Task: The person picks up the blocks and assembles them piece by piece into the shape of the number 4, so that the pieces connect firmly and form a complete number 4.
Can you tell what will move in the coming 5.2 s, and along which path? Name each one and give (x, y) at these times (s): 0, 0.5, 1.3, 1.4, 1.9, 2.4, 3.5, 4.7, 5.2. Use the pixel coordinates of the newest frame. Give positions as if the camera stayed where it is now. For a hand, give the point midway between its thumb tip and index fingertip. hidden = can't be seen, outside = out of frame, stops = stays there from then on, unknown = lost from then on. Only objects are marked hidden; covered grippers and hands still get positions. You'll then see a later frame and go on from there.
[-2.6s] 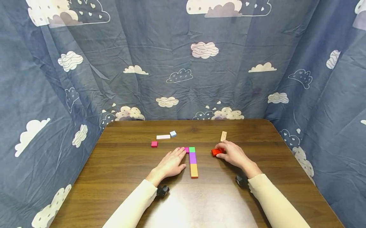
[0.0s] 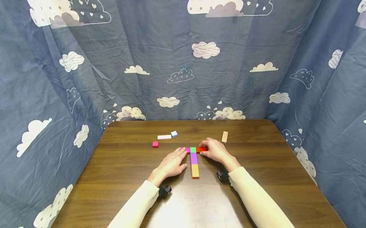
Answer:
right hand: (205, 150) (206, 150) (205, 150) (205, 150) (206, 150) (209, 143) (228, 134) stops

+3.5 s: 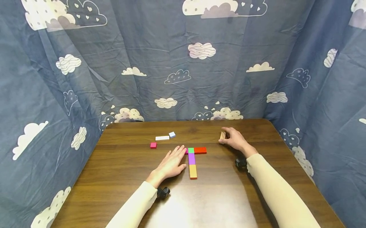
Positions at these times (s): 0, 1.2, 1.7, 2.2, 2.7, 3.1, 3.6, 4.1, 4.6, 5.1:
natural wood rectangular block: (222, 137) (222, 137) (222, 136) (223, 136) (222, 136) (217, 133) (206, 134) (199, 135) (193, 138) (191, 139)
right hand: (225, 134) (226, 136) (225, 136) (226, 135) (226, 133) (221, 131) (211, 131) (203, 132) (197, 134) (196, 136)

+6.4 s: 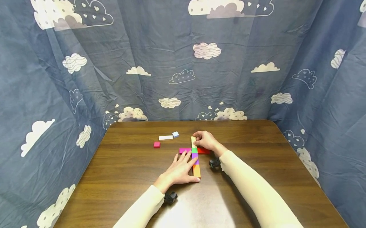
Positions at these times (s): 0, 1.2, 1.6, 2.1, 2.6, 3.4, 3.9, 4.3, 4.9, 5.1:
small pink square block: (157, 145) (157, 145) (157, 145) (157, 145) (157, 145) (157, 145) (159, 146) (159, 147) (164, 147) (165, 147)
left hand: (204, 167) (202, 163) (191, 150) (172, 144) (165, 143) (165, 144) (165, 145) (166, 145) (171, 146) (172, 147)
right hand: (198, 140) (199, 136) (202, 137) (206, 142) (209, 145) (209, 148) stops

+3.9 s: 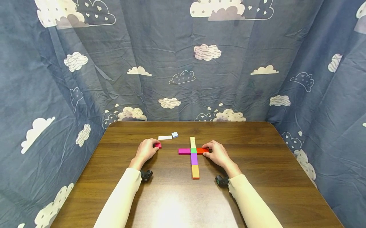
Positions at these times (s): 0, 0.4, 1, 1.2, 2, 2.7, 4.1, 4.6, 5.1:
small pink square block: (158, 146) (158, 146) (164, 147) (165, 147) (172, 150) (175, 151) stops
left hand: (165, 145) (166, 145) (171, 146) (172, 147) (179, 149) (182, 150) (183, 151) (183, 150) (182, 146)

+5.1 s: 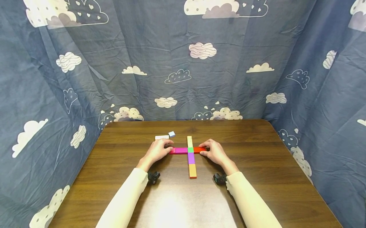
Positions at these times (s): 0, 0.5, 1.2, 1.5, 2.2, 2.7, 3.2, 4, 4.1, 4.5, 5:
white rectangular block: (162, 137) (162, 137) (162, 137) (162, 138) (163, 137) (162, 139) (163, 139) (167, 142) (168, 142) (172, 142) (172, 142)
left hand: (178, 145) (169, 135) (165, 132) (166, 134) (167, 136) (166, 138) (166, 139) (171, 141) (172, 141) stops

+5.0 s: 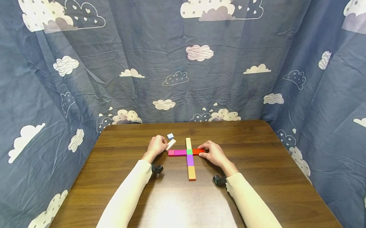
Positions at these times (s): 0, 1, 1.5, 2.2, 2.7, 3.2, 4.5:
left hand: (173, 145) (173, 145) (173, 145) (172, 144) (172, 135) stops

